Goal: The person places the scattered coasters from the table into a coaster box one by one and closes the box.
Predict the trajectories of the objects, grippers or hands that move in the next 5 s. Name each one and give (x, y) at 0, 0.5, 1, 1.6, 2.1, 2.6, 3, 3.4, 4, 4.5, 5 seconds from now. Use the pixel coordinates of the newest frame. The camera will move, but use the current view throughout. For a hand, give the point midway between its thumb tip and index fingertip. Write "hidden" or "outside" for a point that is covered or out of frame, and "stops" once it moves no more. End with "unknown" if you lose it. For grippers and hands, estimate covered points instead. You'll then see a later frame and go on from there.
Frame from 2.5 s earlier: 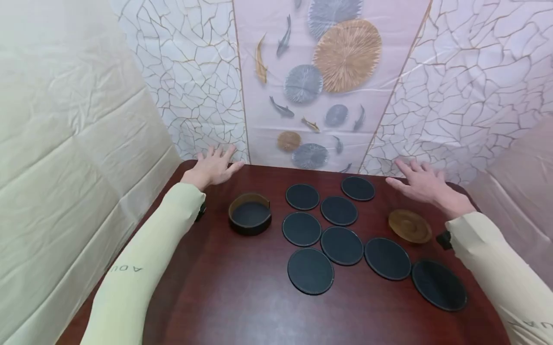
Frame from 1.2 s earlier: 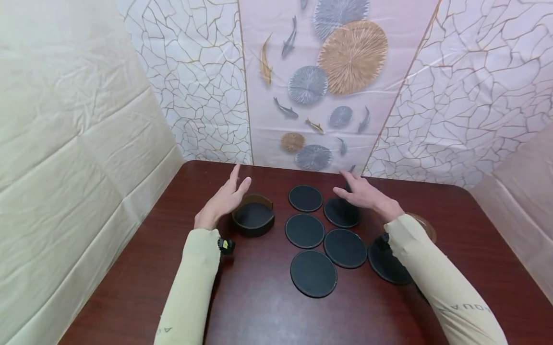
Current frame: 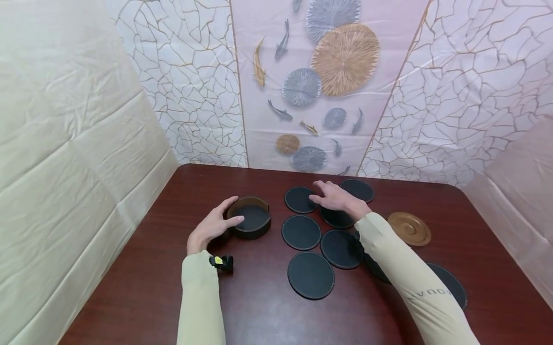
round black coaster: (301, 199) (301, 199) (300, 200) (299, 196) (298, 199) (294, 206) (288, 200) (286, 197) (274, 198) (260, 205) (256, 209)
right hand: (317, 189) (314, 193) (315, 200) (314, 191) (312, 188) (309, 191) (304, 188) (304, 186) (294, 187) (279, 195) (274, 199)

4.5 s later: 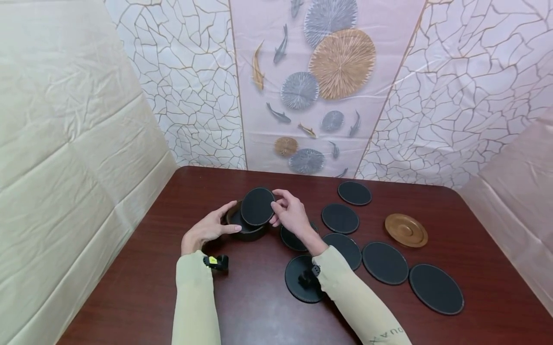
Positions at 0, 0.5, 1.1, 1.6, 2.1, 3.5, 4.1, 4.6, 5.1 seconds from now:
round black coaster: (258, 206) (255, 210) (252, 216) (252, 219) stops
right hand: (277, 197) (273, 200) (269, 208) (272, 212) (280, 207) (339, 199) (354, 199) (358, 200) (364, 203)

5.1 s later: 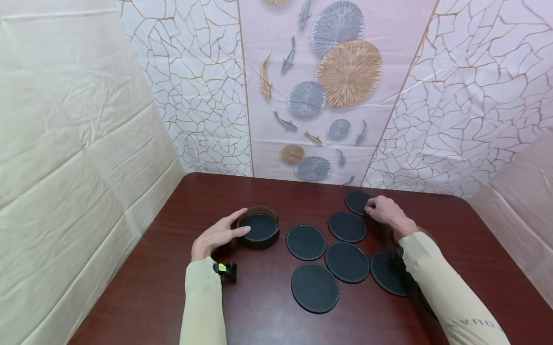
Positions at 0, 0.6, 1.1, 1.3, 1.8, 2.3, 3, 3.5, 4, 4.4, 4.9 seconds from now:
round black coaster: (360, 202) (362, 205) (361, 203) (362, 202) (360, 199) (357, 196) (329, 194) (314, 190) (292, 195) (279, 204) (268, 211)
right hand: (371, 211) (375, 212) (377, 210) (378, 209) (378, 198) (374, 193) (349, 191) (335, 187) (313, 191) (299, 199) (289, 205)

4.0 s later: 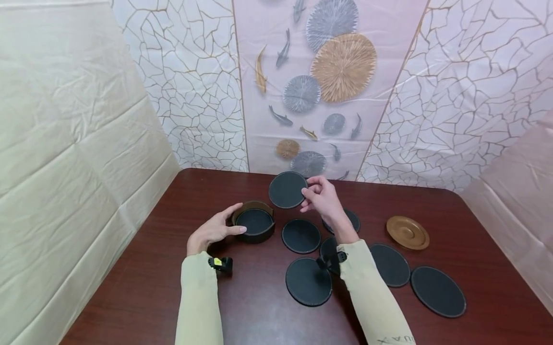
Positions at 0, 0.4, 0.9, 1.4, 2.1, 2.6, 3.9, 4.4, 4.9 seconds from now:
round black coaster: (288, 190) (274, 199) (264, 206) (255, 215) (254, 217) (254, 221) stops
right hand: (309, 186) (295, 193) (284, 200) (276, 207) (274, 211) (282, 209) (305, 214) (307, 219) (308, 223)

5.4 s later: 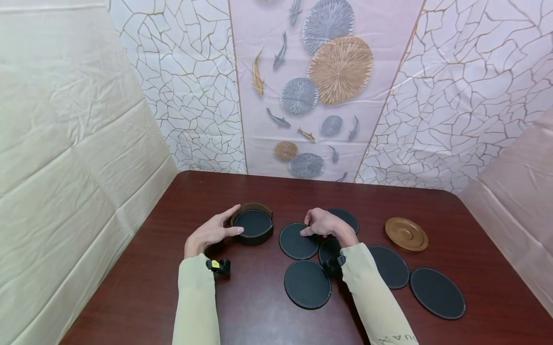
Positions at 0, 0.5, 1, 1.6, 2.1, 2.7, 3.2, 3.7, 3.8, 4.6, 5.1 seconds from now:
round black coaster: (299, 241) (298, 235) (296, 228) (291, 214) (284, 205) (276, 204) (265, 207) (259, 210) (258, 211) (254, 219) (254, 222)
right hand: (308, 228) (310, 221) (309, 213) (304, 200) (301, 195) (294, 196) (284, 200) (278, 204) (277, 204) (273, 210) (273, 214)

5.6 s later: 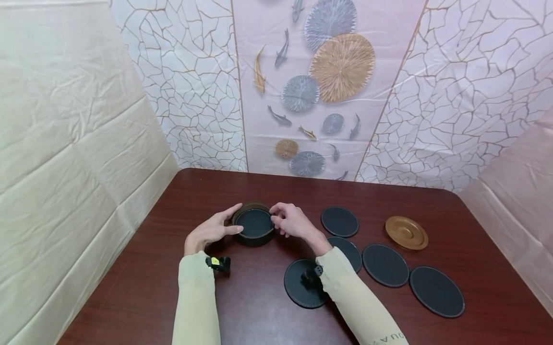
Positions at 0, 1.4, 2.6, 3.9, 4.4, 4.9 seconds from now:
right hand: (275, 216) (322, 207) (348, 208) (353, 218) (354, 213) (351, 204)

